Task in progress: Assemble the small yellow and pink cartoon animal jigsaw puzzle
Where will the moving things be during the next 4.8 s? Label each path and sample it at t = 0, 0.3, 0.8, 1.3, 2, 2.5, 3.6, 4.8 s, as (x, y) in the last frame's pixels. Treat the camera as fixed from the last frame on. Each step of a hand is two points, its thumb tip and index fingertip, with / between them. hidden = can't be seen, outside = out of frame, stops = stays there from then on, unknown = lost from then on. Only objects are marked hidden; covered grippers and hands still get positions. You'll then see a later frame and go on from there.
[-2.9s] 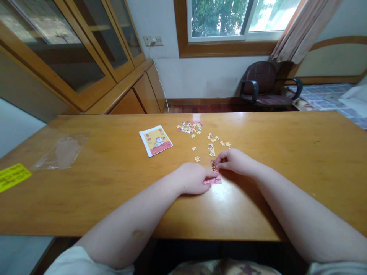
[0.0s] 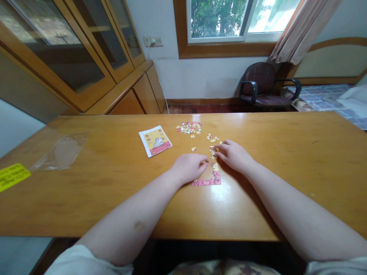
left hand: (206, 164)/(208, 163) (195, 150)/(192, 146) (195, 152)/(196, 150) (191, 154)/(193, 152) (191, 150)/(189, 149) stops
right hand: (216, 152)/(215, 149) (215, 154)/(213, 148) (229, 140)/(228, 139) (228, 140)/(228, 141) (229, 140)/(227, 142) (237, 143)/(237, 148) (232, 140)/(229, 139) (225, 142)/(220, 140)

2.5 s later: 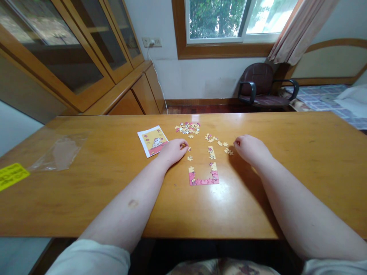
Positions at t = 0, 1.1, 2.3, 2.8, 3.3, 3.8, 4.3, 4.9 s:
small yellow puzzle piece: (215, 138) (215, 138) (218, 138) (223, 139) stops
right hand: (235, 143)/(235, 147) (230, 140)/(227, 139) (223, 141)/(218, 140) (227, 140)/(222, 140) (227, 138)/(226, 137) stops

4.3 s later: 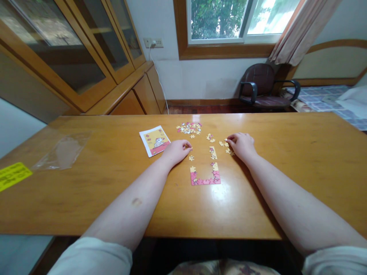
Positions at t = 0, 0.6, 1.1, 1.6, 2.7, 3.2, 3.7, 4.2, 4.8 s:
yellow puzzle piece with pink patch: (212, 141) (212, 141) (211, 139) (202, 141) (203, 143) (203, 143) (204, 144) (203, 143) (201, 147)
right hand: (228, 140)/(228, 141) (229, 139)/(228, 138) (215, 135)/(211, 136) (209, 139)/(201, 140) (205, 143)/(203, 143) (205, 144)/(204, 143) (208, 141)/(204, 142) (205, 144)/(204, 144) (203, 147)/(202, 148)

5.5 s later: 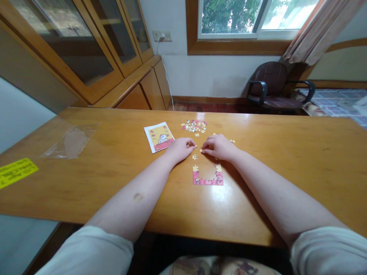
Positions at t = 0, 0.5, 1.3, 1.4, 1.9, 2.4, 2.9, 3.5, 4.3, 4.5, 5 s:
yellow edge puzzle piece: hidden (215, 134) (214, 136) (214, 136) (199, 146) (199, 146) (199, 145) (198, 145) (198, 145) hidden hidden
right hand: (202, 152)/(202, 151) (195, 167)/(192, 161) (215, 136)/(216, 137) (216, 136)/(217, 136) (202, 148)/(201, 148) (202, 148)/(201, 148) (202, 148)/(199, 149) (198, 154)/(197, 153) stops

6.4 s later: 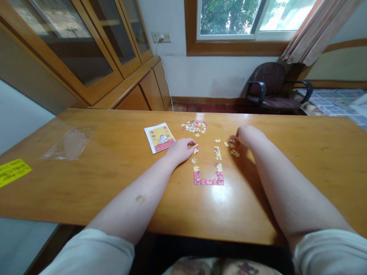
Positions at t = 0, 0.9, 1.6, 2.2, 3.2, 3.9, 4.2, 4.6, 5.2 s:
small yellow puzzle piece: (232, 137) (231, 137) (230, 137) (224, 139) (206, 149) (206, 151) stops
right hand: (239, 140)/(237, 138) (234, 140)/(234, 138) (233, 140)/(235, 139) (227, 140)/(227, 139) (209, 144)/(206, 143) (209, 150)/(207, 150) (206, 152)/(207, 150) (208, 149)/(204, 151) (209, 153)/(207, 153)

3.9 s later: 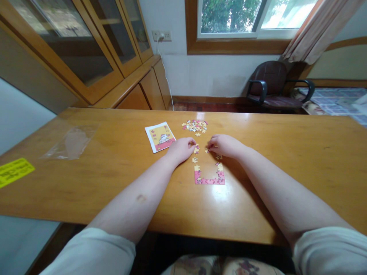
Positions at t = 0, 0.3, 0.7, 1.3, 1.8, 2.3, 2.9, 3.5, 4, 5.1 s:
small yellow puzzle piece: (206, 150) (206, 152) (206, 153) (206, 153) (204, 154) (200, 154) (198, 153) (197, 153) hidden (198, 151)
right hand: (210, 150)/(208, 150) (207, 152)/(208, 149) (209, 148)/(205, 150) (210, 152)/(207, 153) (209, 152)/(207, 154) (205, 153)/(203, 154) (203, 152)/(202, 152) (200, 153)/(200, 154) (197, 160)/(197, 161) (202, 156)/(200, 156)

